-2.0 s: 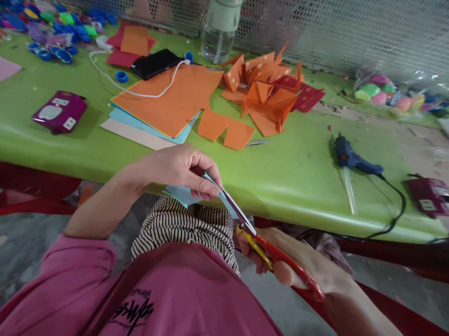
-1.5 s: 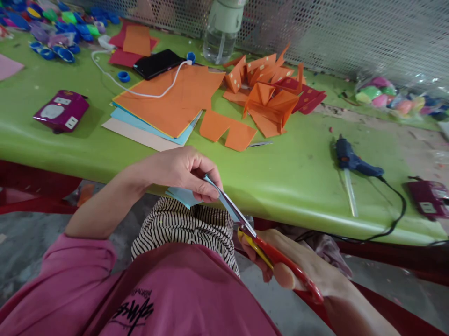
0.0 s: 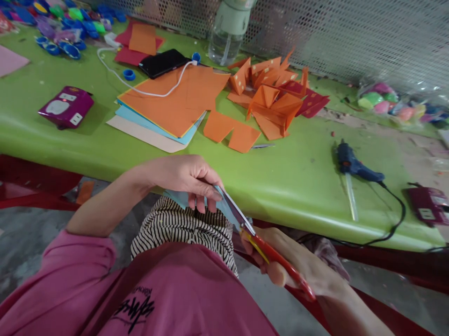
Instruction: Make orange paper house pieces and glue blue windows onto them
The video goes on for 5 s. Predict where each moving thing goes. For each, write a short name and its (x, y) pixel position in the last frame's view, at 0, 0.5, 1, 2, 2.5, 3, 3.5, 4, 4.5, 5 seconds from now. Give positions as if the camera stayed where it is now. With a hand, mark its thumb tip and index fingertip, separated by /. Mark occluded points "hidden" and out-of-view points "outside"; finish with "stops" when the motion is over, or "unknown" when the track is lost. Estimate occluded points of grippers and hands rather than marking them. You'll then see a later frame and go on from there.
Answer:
scissors with red and yellow handles: (277, 206) (286, 193) (308, 158) (238, 99) (197, 108) (187, 114) (200, 122) (282, 129) (265, 119) (269, 134)
light blue paper sheet: (187, 198) (199, 190) (195, 139) (169, 121) (169, 121) (167, 121) (173, 113) (179, 91) (186, 104) (186, 104)
narrow light blue paper strip: (228, 210) (235, 188) (236, 114) (190, 107) hidden hidden hidden (255, 128) (248, 115) (233, 100)
left hand: (224, 204)/(221, 209) (228, 182)/(233, 183) (231, 104)/(221, 117) (189, 95)/(187, 101) (189, 92)/(188, 96) (188, 91)/(188, 96) (182, 89)/(183, 91) (213, 102)/(216, 71) (255, 122)/(242, 122) (240, 102)/(230, 107)

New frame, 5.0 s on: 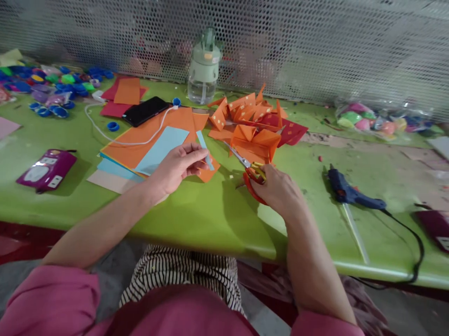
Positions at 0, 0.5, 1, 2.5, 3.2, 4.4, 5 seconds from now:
scissors with red and yellow handles: (250, 170) (243, 188) (246, 196) stops
narrow light blue paper strip: (204, 149) (211, 160) (223, 179) (225, 188) (225, 179) (229, 184) (222, 189)
left hand: (210, 151)/(202, 155) (216, 161)/(209, 165) (232, 180)/(220, 182) (223, 198)/(224, 199) (224, 181)/(220, 180) (226, 185)/(221, 188) (220, 190)/(214, 193)
right hand: (245, 176)/(254, 179) (245, 192)/(242, 182) (229, 194)/(220, 194) (226, 187)/(226, 186) (232, 181)/(236, 185) (232, 183)/(231, 185) (226, 185)/(231, 189)

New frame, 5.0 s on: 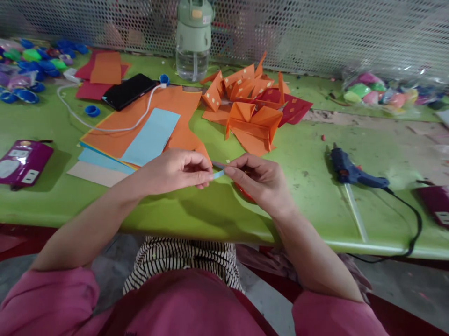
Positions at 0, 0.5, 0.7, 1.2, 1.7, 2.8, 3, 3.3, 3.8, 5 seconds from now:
narrow light blue paper strip: (218, 175) (217, 185) (219, 168) (220, 170) (223, 168) (220, 170) (219, 169) (223, 167) (222, 169) (216, 176)
left hand: (215, 176)/(209, 180) (220, 185)/(213, 187) (223, 172)/(208, 175) (225, 171)/(214, 173) (222, 170)/(217, 172) (214, 174)/(214, 176) (215, 172)/(213, 173) (222, 171)/(219, 171) (217, 170)/(216, 176) (215, 175)/(212, 175)
right hand: (221, 170)/(228, 175) (222, 171)/(227, 179) (224, 174)/(223, 175) (221, 179)/(216, 181) (223, 169)/(227, 169) (222, 171)/(225, 173) (222, 170)/(226, 174) (226, 167)/(230, 171) (221, 170)/(226, 172) (224, 175)/(218, 178)

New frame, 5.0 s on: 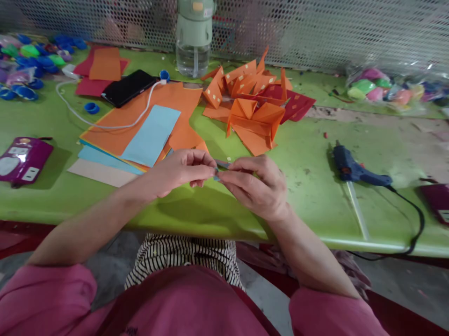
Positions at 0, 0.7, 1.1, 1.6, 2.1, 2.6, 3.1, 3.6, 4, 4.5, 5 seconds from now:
narrow light blue paper strip: (217, 174) (218, 170) (220, 170) (222, 167) stops
left hand: (216, 173)/(213, 173) (218, 171)/(212, 172) (217, 172)/(213, 173) (221, 171)/(217, 170) (219, 168)/(220, 167) (215, 169)/(218, 170) (212, 167)/(217, 170) (218, 168)/(216, 169) (217, 169)/(216, 171) (218, 169)/(218, 168) (214, 169)/(214, 170)
right hand: (225, 172)/(218, 175) (221, 175)/(218, 174) (218, 173)/(224, 170) (221, 170)/(225, 168) (226, 165)/(223, 164) (222, 168)/(221, 167) (222, 168)/(221, 167) (221, 167)/(218, 163) (220, 167)/(219, 165) (222, 164)/(226, 167) (219, 167)/(224, 171)

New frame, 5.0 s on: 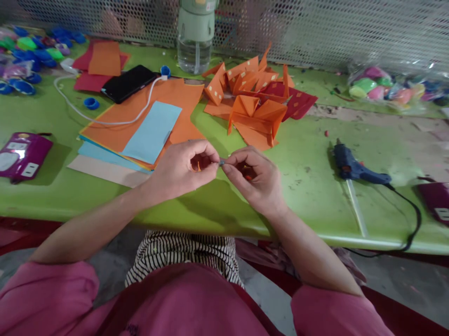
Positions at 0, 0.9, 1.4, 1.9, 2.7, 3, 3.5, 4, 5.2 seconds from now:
scissors with red and yellow handles: (246, 173) (242, 169) (263, 191) (249, 199) (251, 199) (249, 200) (254, 208) stops
narrow light blue paper strip: (222, 162) (221, 151) (215, 143) (215, 143) (218, 142) (219, 146) (216, 140) stops
left hand: (216, 166)/(216, 167) (222, 155)/(214, 156) (213, 144)/(207, 148) (215, 142)/(210, 145) (217, 143)/(212, 146) (219, 147)/(214, 149) (217, 135)/(210, 144) stops
right hand: (222, 164)/(226, 168) (251, 179)/(248, 165) (261, 212)/(253, 199) (272, 233)/(231, 209) (274, 227)/(233, 210) (268, 228)/(234, 217) (277, 239)/(238, 222) (278, 243)/(237, 220) (279, 245)/(239, 224)

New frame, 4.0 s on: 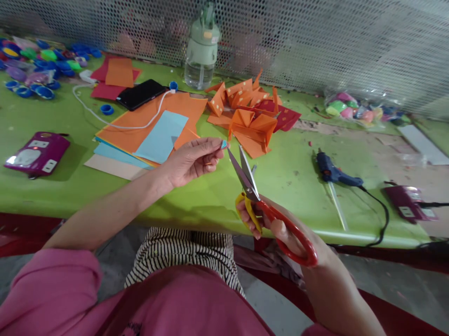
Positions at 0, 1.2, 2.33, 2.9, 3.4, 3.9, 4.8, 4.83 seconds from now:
scissors with red and yellow handles: (257, 201) (256, 200) (254, 201) (280, 153) (237, 138) (243, 137) (254, 135) (254, 135)
narrow light blue paper strip: (224, 145) (223, 146) (229, 150) (230, 155) (223, 156) (223, 161) (229, 152) (230, 152)
left hand: (226, 138)/(221, 147) (229, 138)/(222, 148) (230, 146)/(226, 153) (238, 151)/(226, 157) (224, 153)/(219, 159) (228, 158)/(220, 165) (237, 157)/(223, 153) (237, 158)/(223, 153)
right hand: (278, 223)/(241, 213) (279, 224)/(243, 216) (274, 229)/(242, 216) (243, 175)/(259, 169) (218, 158)/(233, 151) unknown

